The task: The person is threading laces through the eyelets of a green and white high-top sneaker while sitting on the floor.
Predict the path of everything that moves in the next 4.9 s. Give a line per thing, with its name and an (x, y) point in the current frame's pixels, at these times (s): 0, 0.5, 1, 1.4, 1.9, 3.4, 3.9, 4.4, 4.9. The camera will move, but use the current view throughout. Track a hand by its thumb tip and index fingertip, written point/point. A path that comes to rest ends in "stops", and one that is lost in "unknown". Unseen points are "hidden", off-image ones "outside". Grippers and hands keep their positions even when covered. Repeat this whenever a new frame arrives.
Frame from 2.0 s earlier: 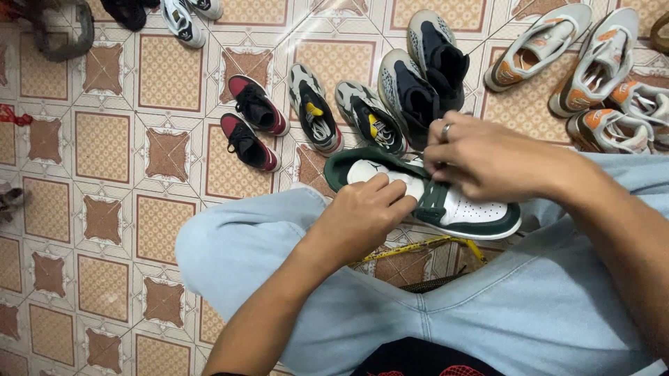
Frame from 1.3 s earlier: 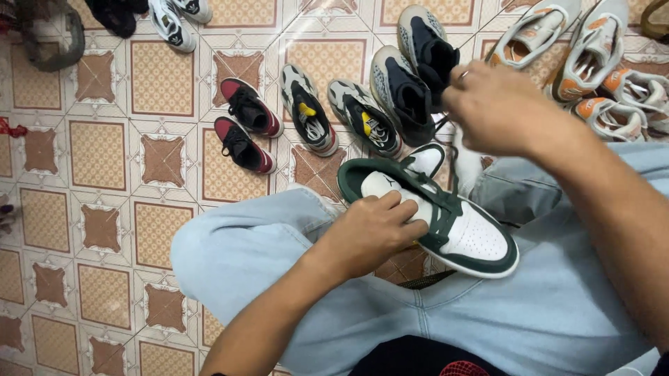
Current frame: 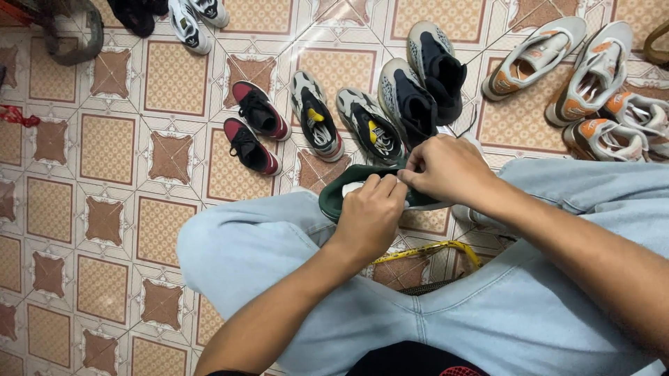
green and white sneaker: (397, 189) (397, 197) (432, 147) (441, 149) (421, 171) (407, 157) (388, 136) (403, 153) (414, 157)
dark green shoelace: (406, 178) (408, 167) (411, 153) (423, 151) (410, 152) (401, 145) (414, 152) (397, 145) (400, 146)
left hand: (393, 197)/(400, 189) (398, 201)/(406, 195) (402, 195)/(403, 196) (386, 175)/(390, 160) (376, 178)/(372, 174) (360, 165)/(363, 158) (334, 151)/(332, 141) (358, 169)/(360, 156) (371, 174)/(380, 168)
right hand: (408, 178)/(419, 179) (406, 181)/(414, 181) (417, 163)/(432, 172) (428, 166)/(440, 169) (429, 162)/(446, 177) (427, 169)/(428, 179) (491, 173)/(503, 189) (429, 167)/(429, 168) (408, 162)/(418, 165)

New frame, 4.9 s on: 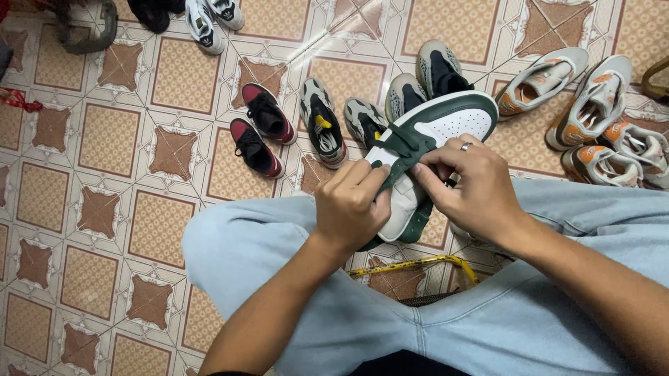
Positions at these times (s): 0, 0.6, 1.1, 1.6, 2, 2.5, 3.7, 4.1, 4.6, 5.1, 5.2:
green and white sneaker: (423, 162) (395, 135) (360, 123) (341, 120) (364, 134) (416, 157) (414, 178) (410, 182) (391, 162) (408, 159) (411, 163)
dark green shoelace: (410, 151) (408, 163) (435, 179) (456, 145) (362, 123) (402, 149) (408, 161) (408, 171) (394, 160) (397, 153) (401, 155)
left hand: (381, 176)/(390, 171) (344, 151)/(341, 143) (312, 132)/(307, 136) (299, 124)/(298, 134) (328, 144)/(326, 144) (371, 185)/(382, 174) (383, 177)/(379, 175) (388, 187)/(384, 182) (360, 169)/(355, 165) (369, 176)/(373, 170) (379, 183)/(384, 175)
right hand: (416, 167)/(426, 171) (463, 207)/(473, 219) (551, 256)/(564, 262) (653, 196)/(650, 200) (472, 150)/(467, 150) (424, 182)/(415, 169) (438, 198)/(434, 198) (424, 208)/(428, 206) (453, 199)/(453, 194) (418, 174)/(413, 164) (416, 172)/(414, 167)

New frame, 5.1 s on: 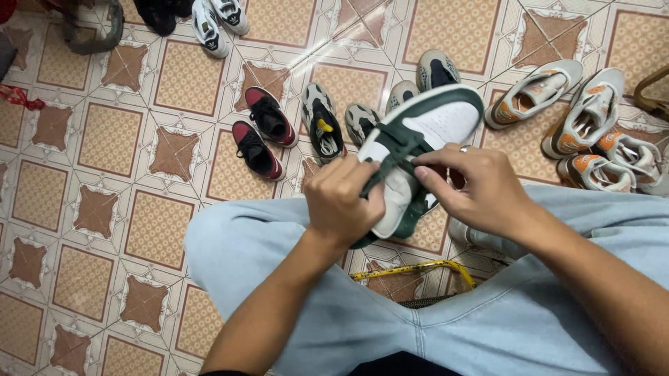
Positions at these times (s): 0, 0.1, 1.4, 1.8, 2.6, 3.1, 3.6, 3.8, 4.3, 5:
green and white sneaker: (413, 159) (416, 163) (412, 156) (422, 179) (397, 211) (394, 216) (423, 243) (423, 244) (425, 218) (405, 205)
dark green shoelace: (401, 153) (406, 154) (419, 154) (424, 170) (413, 193) (409, 200) (406, 244) (407, 240) (419, 212) (409, 214)
left hand: (374, 174)/(378, 169) (384, 182)/(388, 173) (368, 173)/(371, 160) (386, 190)/(392, 179) (384, 198)/(386, 202) (380, 199)/(384, 205) (394, 214)/(401, 203) (391, 222)/(402, 212) (390, 221)/(401, 217) (387, 207)/(398, 215)
right hand: (422, 173)/(417, 164) (420, 171)/(418, 166) (455, 175)/(449, 164) (445, 195)/(432, 188) (431, 227)/(421, 233) (424, 242)/(412, 238) (436, 245)/(411, 229) (425, 239)/(413, 234) (434, 188)/(443, 175) (417, 205)/(413, 196)

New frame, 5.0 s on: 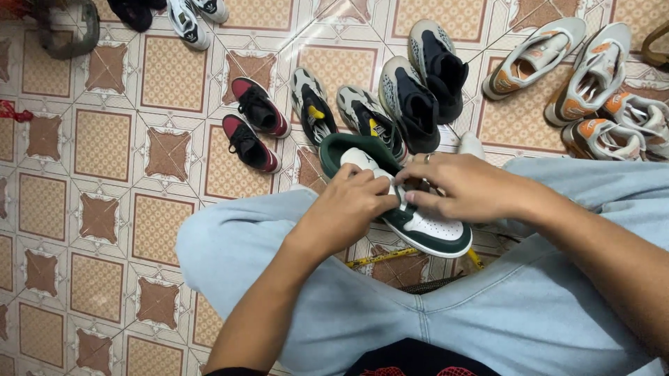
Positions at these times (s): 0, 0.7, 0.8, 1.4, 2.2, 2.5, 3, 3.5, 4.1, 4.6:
green and white sneaker: (397, 196) (408, 212) (410, 212) (408, 198) (406, 201) (405, 205) (407, 207) (412, 203) stops
dark green shoelace: (402, 206) (410, 222) (415, 219) (428, 177) (419, 195) (415, 210) (413, 217) (432, 173) (413, 212) (418, 208)
left hand: (380, 200)/(391, 208) (384, 210)/(400, 219) (383, 209)/(398, 219) (380, 208)/(390, 209) (376, 211)/(389, 206) (372, 213)/(389, 211) (380, 204)/(391, 217) (385, 211)/(394, 209) (388, 201)/(396, 208) (387, 203)/(400, 213)
right hand: (410, 196)/(405, 186) (412, 220)/(420, 219) (414, 212)/(424, 212) (446, 142)/(450, 150) (430, 183)/(424, 172) (427, 199)/(435, 192) (411, 206)/(418, 207) (466, 120)/(464, 113) (412, 197)/(412, 194) (417, 192)/(422, 194)

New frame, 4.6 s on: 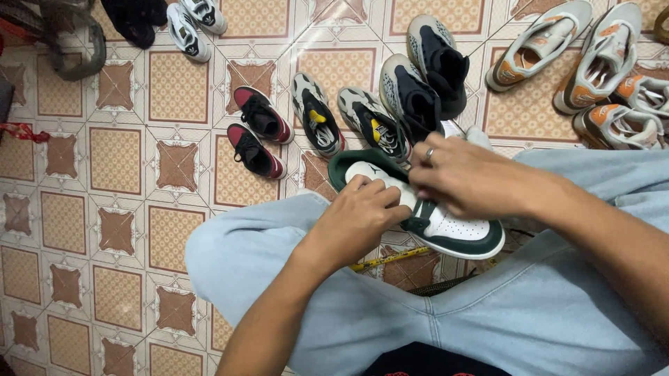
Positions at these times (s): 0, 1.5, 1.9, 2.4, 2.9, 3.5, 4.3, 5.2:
green and white sneaker: (416, 206) (416, 210) (417, 208) (431, 223) (423, 218) (406, 204) (404, 203) (410, 210)
dark green shoelace: (423, 209) (424, 218) (436, 189) (456, 175) (436, 217) (420, 206) (416, 208) (420, 189)
left hand: (390, 206)/(404, 216) (392, 212)/(405, 219) (393, 222)/(404, 217) (404, 235)/(416, 233) (398, 228)/(406, 224) (385, 208)/(396, 210) (385, 205)/(397, 206) (406, 219)/(416, 210)
right hand: (421, 192)/(426, 194) (418, 207)/(435, 206) (466, 138)/(466, 133) (541, 65)/(551, 53) (441, 212)/(443, 208) (436, 206)/(435, 197) (422, 198)/(433, 200) (430, 195)/(431, 195)

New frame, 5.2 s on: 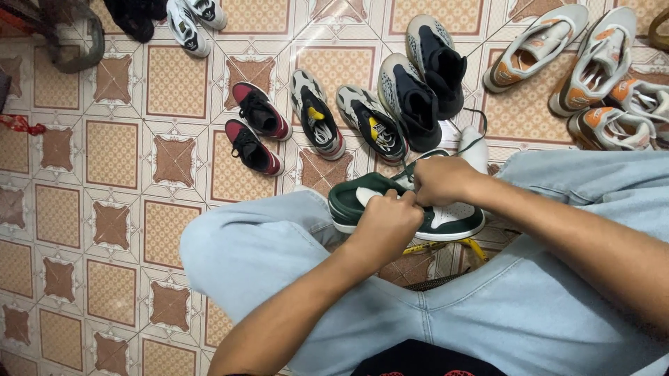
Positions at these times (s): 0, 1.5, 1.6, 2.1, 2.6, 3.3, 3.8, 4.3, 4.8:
green and white sneaker: (406, 209) (402, 183) (404, 183) (409, 197) (414, 201) (427, 211) (421, 193) (407, 184) (400, 199)
dark green shoelace: (416, 188) (414, 181) (414, 184) (419, 197) (422, 201) (418, 211) (411, 193) (405, 182) (406, 191)
left hand: (401, 217)/(411, 208) (386, 192)/(400, 188) (389, 194)/(402, 190) (395, 203)/(406, 201) (395, 204)/(406, 205) (391, 214)/(403, 220) (400, 203)/(392, 189) (391, 181)/(398, 178) (397, 193)/(395, 205)
right hand: (426, 195)/(427, 194) (423, 169)/(420, 172) (419, 175)/(415, 177) (422, 191)/(419, 189) (424, 194)/(428, 194) (420, 204)/(430, 208) (418, 180)/(423, 185) (415, 170)/(417, 175) (410, 180)/(404, 176)

